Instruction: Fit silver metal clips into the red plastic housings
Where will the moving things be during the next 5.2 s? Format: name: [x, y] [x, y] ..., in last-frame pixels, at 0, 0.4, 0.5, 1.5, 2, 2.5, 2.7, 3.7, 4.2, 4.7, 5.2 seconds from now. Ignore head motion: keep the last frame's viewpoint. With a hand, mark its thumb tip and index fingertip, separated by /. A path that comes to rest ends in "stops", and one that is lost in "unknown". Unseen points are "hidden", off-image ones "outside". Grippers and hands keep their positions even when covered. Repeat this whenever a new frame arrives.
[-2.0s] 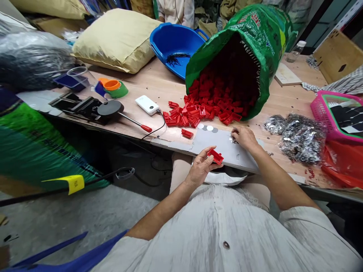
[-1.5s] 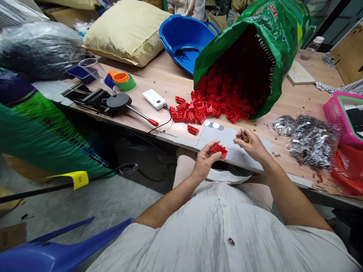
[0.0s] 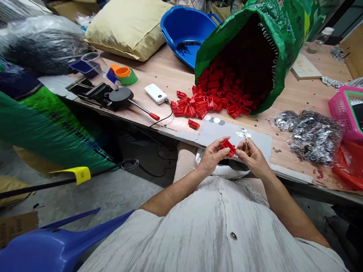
red plastic housing: [229, 147] [228, 147] [225, 144] [223, 142] [223, 142] [227, 149] [227, 151] hidden hidden hidden hidden
red plastic housing: [194, 125] [194, 125] [194, 125] [194, 125] [194, 125] [194, 125] [194, 125] [194, 125] [194, 125] [215, 136] [229, 148]
small yellow-handled pick tool: [246, 146] [243, 147] [240, 145] [230, 149] [229, 149] hidden hidden [253, 136] [252, 136] [255, 138] [246, 142]
left hand: [230, 149]/[230, 138] [233, 153]/[232, 143] [230, 151]/[229, 142] [227, 148]/[229, 141] [227, 149]/[228, 142] [226, 143]/[223, 148] [225, 144]/[226, 148] [226, 163]/[224, 163] [199, 128]/[194, 119] [219, 144]/[211, 131] [230, 153]/[229, 143]
right hand: [236, 150]/[239, 150] [235, 150]/[234, 147] [239, 148]/[234, 144] [233, 149]/[228, 149] [231, 149]/[227, 148] [234, 155]/[229, 144] [233, 155]/[227, 146] [251, 138]/[249, 136] [248, 137]/[248, 138] [249, 137]/[248, 136] [235, 144]/[234, 144]

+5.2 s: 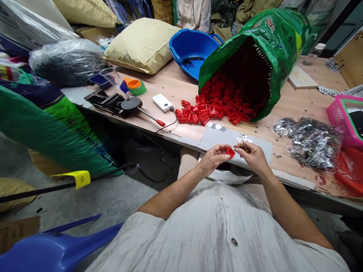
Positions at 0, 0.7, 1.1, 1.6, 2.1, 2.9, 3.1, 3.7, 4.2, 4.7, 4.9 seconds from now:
red plastic housing: [230, 152] [233, 154] [231, 153] [229, 153] [234, 156] [234, 159] [235, 160] [234, 163] [235, 163] [231, 154] [228, 149]
small yellow-handled pick tool: [246, 147] [250, 151] [285, 159] [290, 156] [252, 158] [254, 161] [256, 158] [249, 159] [250, 159] [249, 155] [248, 154]
left hand: [230, 157]/[229, 148] [230, 156]/[232, 150] [232, 155]/[232, 148] [234, 156]/[231, 149] [238, 161]/[238, 152] [237, 163]/[239, 154] [237, 164]/[240, 155] [243, 169]/[243, 160] [242, 168]/[242, 160] [236, 160]/[234, 150] [231, 155]/[231, 145]
right hand: [235, 148]/[234, 148] [242, 151]/[238, 149] [280, 157]/[278, 153] [284, 154]/[283, 155] [245, 156]/[242, 156] [245, 160]/[239, 158] [245, 159]/[245, 158] [238, 160]/[246, 162] [241, 161]/[244, 160] [244, 159]/[241, 155] [248, 155]/[243, 154]

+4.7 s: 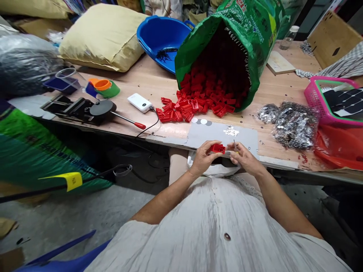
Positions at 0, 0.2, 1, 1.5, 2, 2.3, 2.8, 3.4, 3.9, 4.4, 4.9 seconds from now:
red plastic housing: [218, 148] [214, 144] [214, 142] [214, 142] [214, 141] [214, 141] [214, 142] [214, 142] [213, 142] [214, 142] [213, 144]
small yellow-handled pick tool: [235, 147] [235, 146] [224, 148] [221, 149] [222, 148] [222, 147] [222, 147] [222, 149] [222, 149] [219, 147] [231, 145]
left hand: [223, 154]/[221, 144] [218, 149]/[217, 139] [217, 147]/[220, 137] [217, 148]/[219, 140] [218, 148]/[218, 141] [217, 148]/[218, 141] [218, 148]/[219, 141] [217, 148]/[219, 141] [218, 147]/[219, 140] [217, 146]/[219, 140] [218, 150]/[217, 142]
right hand: [230, 152]/[228, 148] [235, 147]/[230, 146] [224, 148]/[220, 147] [223, 148]/[219, 148] [223, 148]/[220, 149] [223, 149]/[220, 149] [222, 147]/[219, 147] [224, 149]/[221, 148] [223, 148]/[221, 148] [222, 148]/[220, 150] [231, 147]/[227, 145]

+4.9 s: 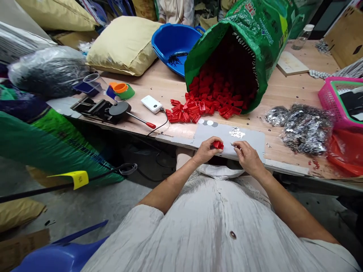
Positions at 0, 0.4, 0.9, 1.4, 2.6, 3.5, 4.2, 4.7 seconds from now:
red plastic housing: [218, 145] [221, 149] [224, 153] [211, 158] hidden hidden hidden hidden
red plastic housing: hidden hidden hidden hidden [192, 110] [222, 144] [220, 147] [221, 149]
small yellow-handled pick tool: [236, 147] [231, 152] [255, 149] [275, 147] [277, 144] [241, 140] [238, 148] [237, 149]
left hand: [223, 151]/[222, 143] [219, 143]/[216, 149] [220, 146]/[219, 153] [214, 158]/[211, 155] [196, 112]/[192, 108] [218, 141]/[220, 139] [226, 152]/[224, 143] [228, 153]/[226, 146]
right hand: [236, 149]/[232, 146] [227, 154]/[222, 144] [230, 151]/[222, 151] [272, 148]/[270, 145] [271, 143]/[274, 141] [235, 141]/[233, 141] [232, 148]/[230, 147] [229, 149]/[226, 149]

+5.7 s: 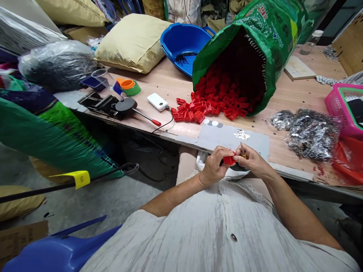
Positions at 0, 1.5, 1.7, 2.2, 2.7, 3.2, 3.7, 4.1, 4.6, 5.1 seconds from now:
red plastic housing: [229, 159] [222, 151] [222, 150] [227, 145] [230, 147] [229, 148] [230, 148] [231, 149] [225, 144] [227, 145]
small yellow-handled pick tool: [242, 150] [247, 132] [250, 131] [248, 143] [247, 145] [242, 153] [239, 154] [243, 153] [242, 150] [236, 151]
left hand: [235, 163]/[235, 157] [226, 156]/[223, 145] [226, 154]/[223, 144] [230, 147]/[230, 136] [231, 148]/[233, 138] [230, 146]/[232, 137] [231, 147]/[233, 138] [231, 148]/[233, 139] [231, 151]/[231, 143] [229, 152]/[233, 144]
right hand: [233, 156]/[239, 156] [244, 135]/[244, 136] [246, 135]/[246, 136] [239, 145]/[240, 144] [236, 148]/[239, 149] [235, 154]/[234, 153] [239, 154]/[233, 155] [237, 155]/[235, 150] [238, 151]/[234, 147] [236, 152]/[231, 151]

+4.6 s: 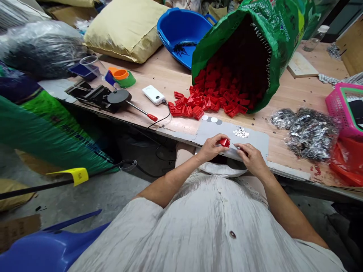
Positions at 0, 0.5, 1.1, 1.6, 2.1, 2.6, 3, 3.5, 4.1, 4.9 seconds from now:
red plastic housing: [225, 142] [226, 143] [225, 143] [225, 143] [223, 147] [224, 151] [226, 153] [223, 162] hidden hidden
small yellow-handled pick tool: [241, 149] [235, 150] [235, 150] [232, 149] [239, 152] [234, 154] hidden hidden hidden hidden
left hand: [230, 150]/[230, 141] [228, 150]/[232, 142] [228, 149]/[231, 143] [230, 149]/[231, 143] [229, 153]/[229, 145] [220, 144]/[220, 149] [221, 145]/[225, 148] [225, 157]/[218, 160] [221, 164]/[220, 157] [220, 166]/[220, 163]
right hand: [238, 150]/[233, 145] [235, 150]/[230, 149] [236, 150]/[231, 149] [233, 149]/[229, 149] [240, 154]/[236, 152] [231, 157]/[226, 145] [232, 156]/[226, 149] [238, 155]/[231, 152] [251, 153]/[246, 150] [293, 148]/[295, 143]

